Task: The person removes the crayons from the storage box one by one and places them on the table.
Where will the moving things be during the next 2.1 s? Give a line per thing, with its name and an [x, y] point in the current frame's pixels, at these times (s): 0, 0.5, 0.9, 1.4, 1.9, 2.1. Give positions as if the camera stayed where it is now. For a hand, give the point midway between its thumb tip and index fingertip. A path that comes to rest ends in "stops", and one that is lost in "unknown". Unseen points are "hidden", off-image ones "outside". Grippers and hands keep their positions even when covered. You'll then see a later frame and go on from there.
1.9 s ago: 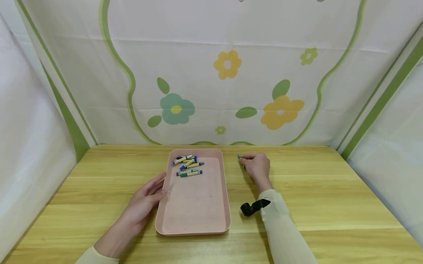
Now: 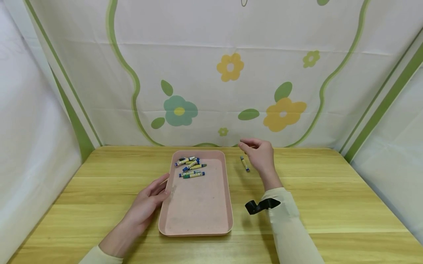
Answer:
right hand: [241, 143] [237, 142] [232, 144] [220, 146] [204, 149] [199, 149]

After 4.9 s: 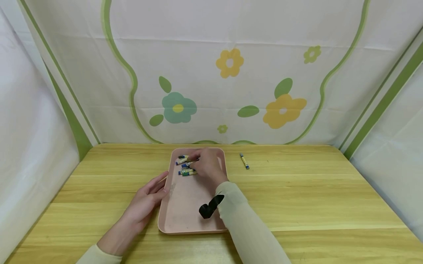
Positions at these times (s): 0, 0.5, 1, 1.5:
right hand: [188, 164] [185, 160] [184, 154] unknown

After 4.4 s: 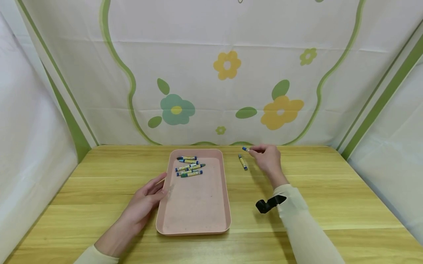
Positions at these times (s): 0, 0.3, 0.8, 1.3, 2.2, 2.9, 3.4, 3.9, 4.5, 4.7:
yellow-wrapped crayon with blue tip: [250, 151] [249, 156] [246, 160] stops
right hand: [250, 150] [249, 155] [246, 158] [245, 159] [244, 155] [240, 148] [232, 145] [223, 145] [211, 146] [206, 148]

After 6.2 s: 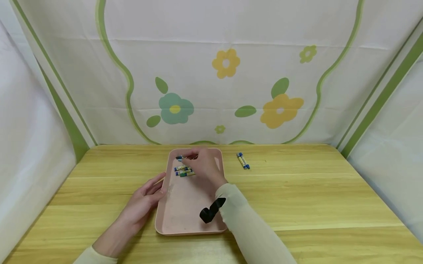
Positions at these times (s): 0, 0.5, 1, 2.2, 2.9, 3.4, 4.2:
yellow-wrapped crayon with dark blue end: [184, 172] [184, 172] [184, 172] [185, 172] [184, 168] [184, 162] [185, 157]
right hand: [181, 160] [182, 167] [183, 171] [181, 174] [178, 170] [180, 161] [181, 156]

